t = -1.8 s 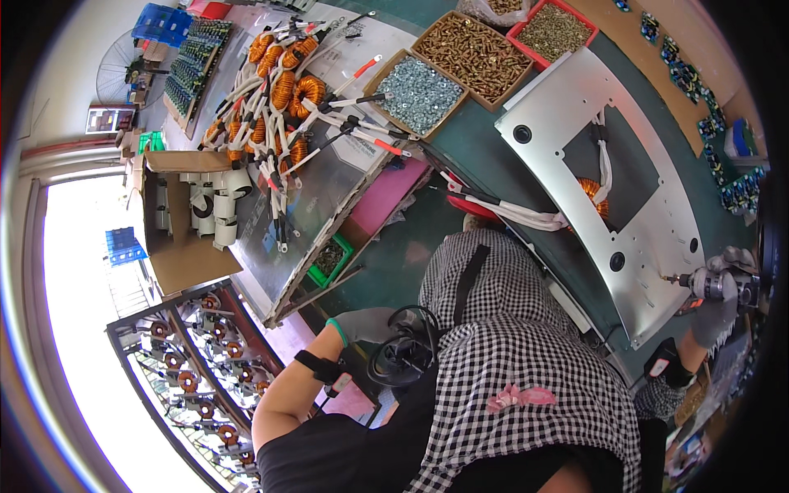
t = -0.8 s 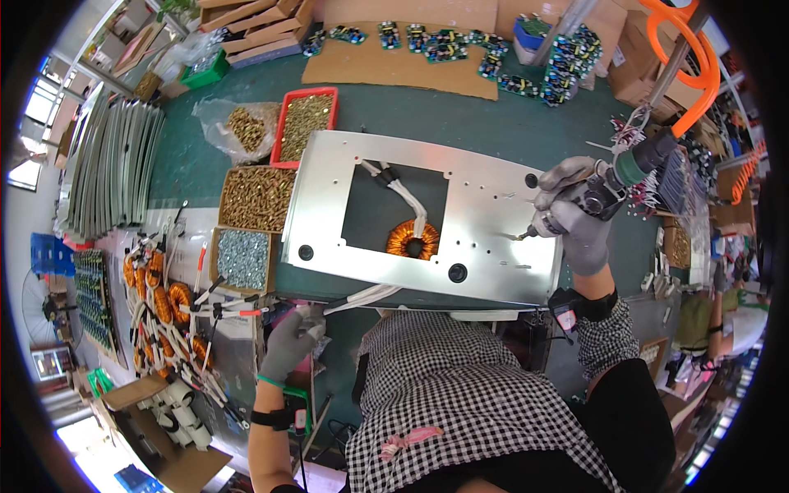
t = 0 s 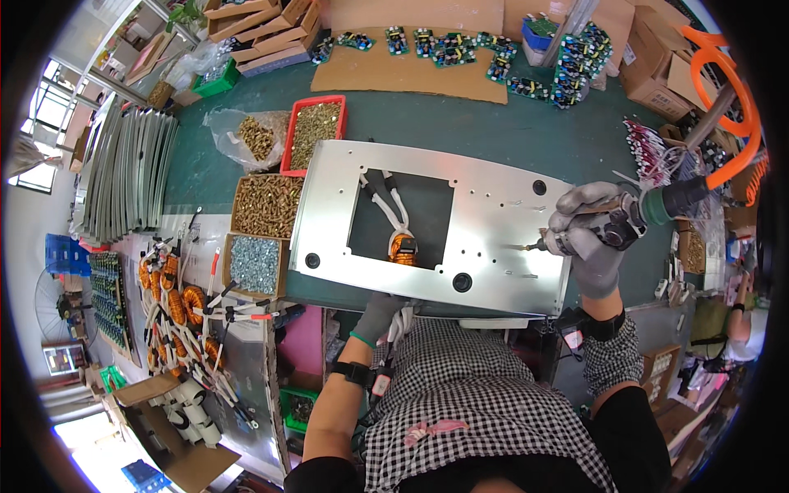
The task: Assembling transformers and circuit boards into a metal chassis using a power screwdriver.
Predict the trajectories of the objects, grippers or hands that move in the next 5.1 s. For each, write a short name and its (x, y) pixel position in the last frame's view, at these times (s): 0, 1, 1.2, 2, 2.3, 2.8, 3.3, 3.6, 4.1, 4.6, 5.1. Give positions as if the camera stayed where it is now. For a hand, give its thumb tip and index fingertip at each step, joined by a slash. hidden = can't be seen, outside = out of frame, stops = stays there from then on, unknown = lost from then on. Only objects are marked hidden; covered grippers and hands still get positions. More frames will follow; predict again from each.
pneumatic power screwdriver: (623, 219) (625, 219) (625, 218) (622, 217) (625, 220) (611, 225) (579, 249) (574, 242) (676, 208) (689, 228) (653, 205)
brass screw: (525, 248) (531, 243) (531, 244) (535, 248) (537, 249) (518, 260) (500, 264) (497, 264) hidden hidden hidden
brass screw: hidden hidden hidden hidden hidden hidden hidden hidden (541, 234) (542, 241) (525, 233)
right hand: (569, 233)/(584, 194) (563, 238)/(579, 198) (562, 239)/(576, 202) (563, 236)/(574, 200) (562, 232)/(582, 197) (543, 247)/(563, 209) (514, 264)/(529, 245) (512, 261)/(529, 231) (632, 216)/(649, 173) (638, 244)/(660, 203) (586, 216)/(601, 179)

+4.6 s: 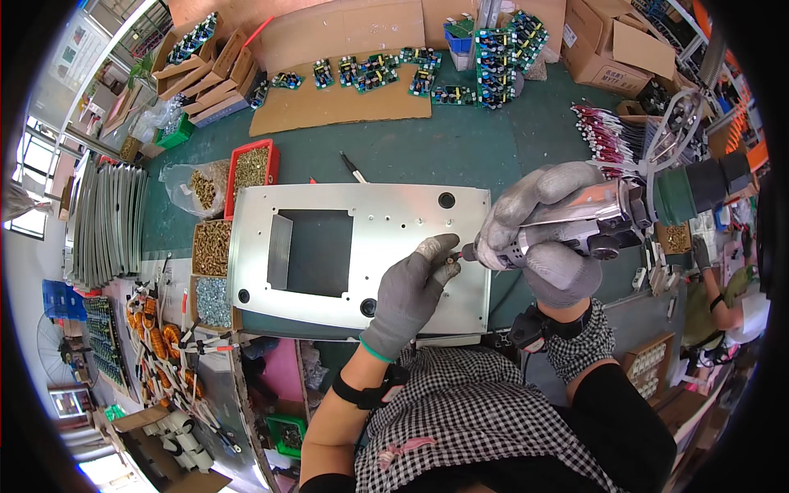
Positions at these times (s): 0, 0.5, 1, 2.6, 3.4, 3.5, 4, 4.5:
pneumatic power screwdriver: (604, 216) (548, 196) (488, 196) (463, 183) (452, 178) (454, 176) (458, 183) (455, 178)
brass screw: (454, 256) (434, 250) (415, 237) (385, 223) (398, 228) (399, 227) (404, 225) (386, 226)
left hand: (456, 268)/(451, 239) (434, 260)/(429, 234) (425, 262)/(416, 228) (386, 223)/(397, 214) (216, 289)/(210, 285) (215, 280)/(209, 278) (206, 290)/(216, 291) (327, 300)/(323, 298)
right hand: (521, 251)/(544, 192) (455, 227)/(465, 180) (420, 224)/(426, 181) (402, 211)/(409, 185) (442, 180)/(446, 131) (442, 177)/(448, 131) (445, 175)/(450, 129) (420, 180)/(437, 138)

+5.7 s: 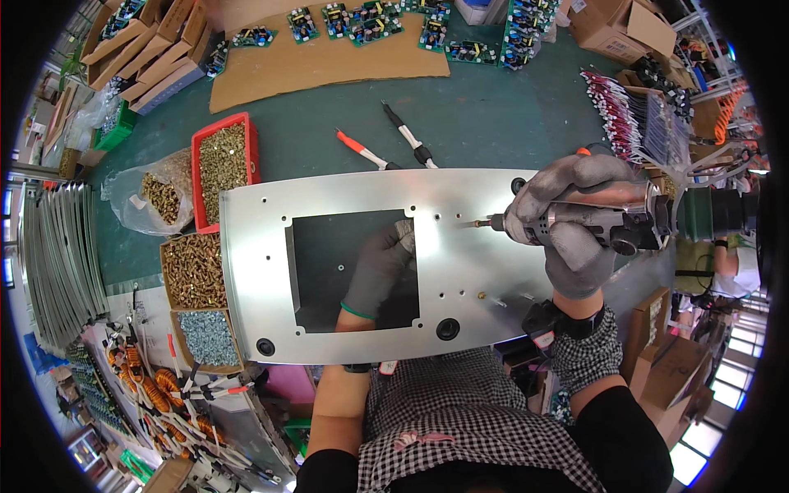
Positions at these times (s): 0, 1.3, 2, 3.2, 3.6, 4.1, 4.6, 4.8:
pneumatic power screwdriver: (616, 219) (612, 230) (604, 236) (616, 330) (600, 338) (603, 343) (614, 319) (611, 323)
left hand: (415, 229)/(425, 232) (442, 200)/(448, 189) (454, 217)/(458, 198) (346, 270)/(341, 258) (439, 298)/(442, 284) (458, 302)/(456, 289) (466, 298)/(461, 280) (470, 297)/(463, 278)
right hand: (557, 236)/(585, 169) (564, 248)/(590, 183) (551, 253)/(580, 190) (585, 338)/(623, 264) (540, 330)/(594, 292) (541, 347)/(579, 302) (530, 325)/(563, 284) (537, 327)/(572, 284)

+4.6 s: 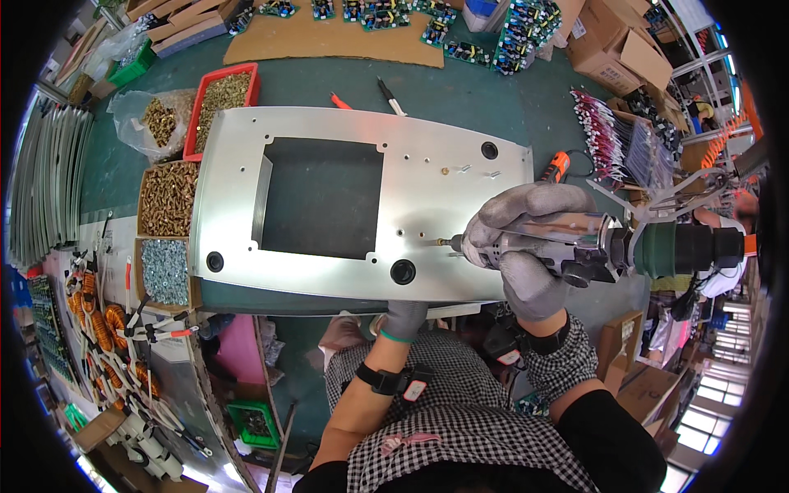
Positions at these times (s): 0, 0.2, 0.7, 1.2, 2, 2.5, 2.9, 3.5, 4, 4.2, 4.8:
pneumatic power screwdriver: (586, 246) (582, 247) (575, 253) (573, 241) (547, 201) (559, 209) (581, 191) (461, 226) (473, 361) (465, 389) (440, 415)
white cylindrical capacitor: hidden hidden hidden hidden hidden hidden hidden (136, 429) (136, 429) (139, 425) (137, 445)
left hand: (430, 279)/(427, 260) (434, 278)/(429, 258) (434, 279)/(428, 258) (427, 278)/(427, 259) (358, 344)/(371, 333) (166, 114)/(194, 120) (209, 79)/(223, 84) (146, 411)/(145, 399) (155, 425)/(147, 426) (154, 425)/(148, 424) (152, 442)/(152, 429)
right hand: (491, 253)/(524, 201) (498, 251)/(533, 197) (484, 270)/(509, 214) (480, 249)/(517, 199) (476, 234)/(493, 179) (483, 241)/(500, 187) (511, 206)/(531, 157) (469, 217)/(434, 115) (485, 376)/(472, 274) (472, 401)/(471, 314) (443, 430)/(449, 340)

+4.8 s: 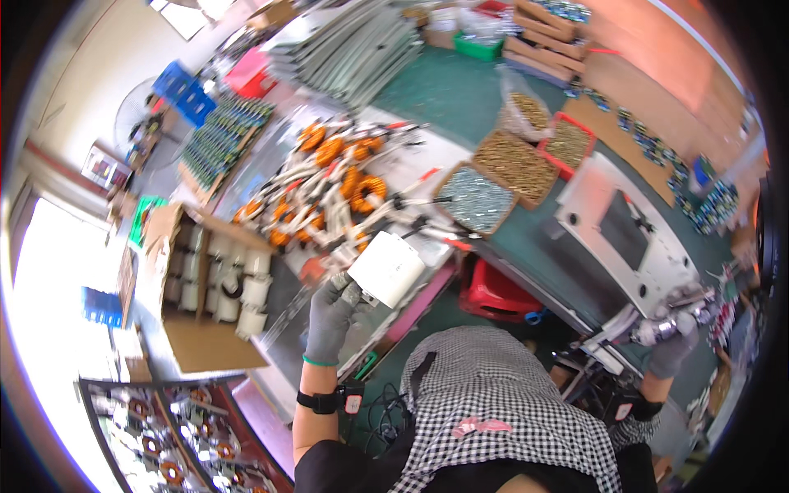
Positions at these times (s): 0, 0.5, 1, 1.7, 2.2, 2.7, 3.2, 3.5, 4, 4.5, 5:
pneumatic power screwdriver: (672, 325) (729, 313) (727, 286) (731, 283) (724, 266) (724, 257) (728, 262) (746, 231) (752, 220) (742, 228) (731, 247)
white cylindrical capacitor: (386, 269) (661, 245) (665, 258) stops
brass screw: hidden hidden hidden hidden hidden hidden hidden hidden (674, 235) (707, 191) (701, 214)
left hand: (356, 286)/(363, 278) (630, 262)/(631, 262) (642, 280)/(632, 271) (511, 114)/(490, 95) (496, 122)/(485, 116) (516, 114)/(515, 109) (510, 94)/(509, 93) (591, 123)/(595, 126) (675, 214)/(670, 237) (662, 195)/(656, 213) (651, 279)/(663, 246)
right hand: (681, 319)/(689, 284) (712, 321)/(719, 297) (708, 299)/(716, 272) (714, 285)/(720, 271) (709, 266)/(713, 258) (708, 259)/(712, 249) (711, 267)/(716, 251) (732, 236)/(740, 216) (741, 223)/(749, 212) (723, 225)/(734, 211) (710, 243)/(723, 226)

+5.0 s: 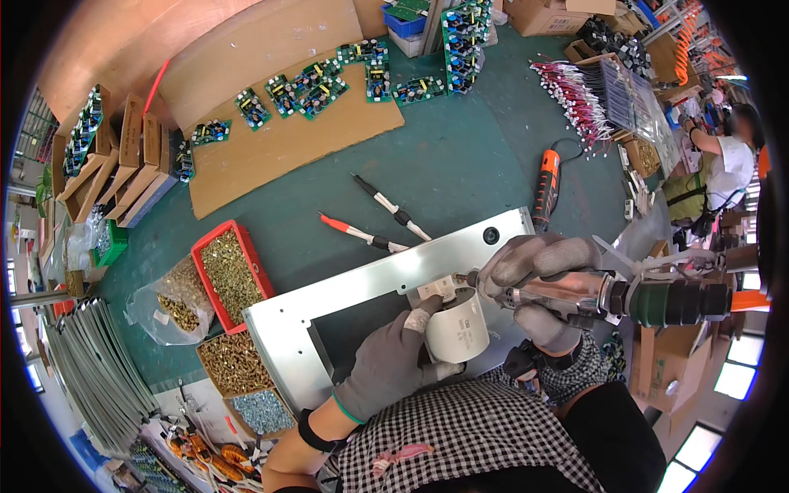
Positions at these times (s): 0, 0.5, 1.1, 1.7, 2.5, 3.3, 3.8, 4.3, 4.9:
pneumatic power screwdriver: (586, 293) (547, 311) outside hidden outside outside (496, 165) (393, 159) (389, 245)
green circuit board: (185, 161) (185, 161) (185, 161) (185, 161) (185, 161) (185, 161) (185, 161) (187, 157) (364, 426)
brass screw: (459, 280) (439, 292) hidden hidden hidden hidden hidden hidden hidden
brass screw: hidden hidden (375, 332) (434, 374) (454, 406) hidden hidden hidden hidden
left hand: (453, 364)/(434, 297) (457, 363)/(430, 295) (380, 345)/(378, 305) (437, 389)/(424, 372) (429, 363)/(412, 315) (444, 340)/(426, 278) (263, 199)/(267, 193) (200, 163)/(190, 165) (349, 467)/(317, 435)
right hand: (517, 312)/(538, 261) (474, 321)/(496, 272) (537, 406)/(575, 326) outside/(587, 456) (485, 397)/(506, 379) (497, 422)/(528, 391) (466, 170)/(472, 131) (431, 202)/(435, 157) (530, 197)/(527, 163)

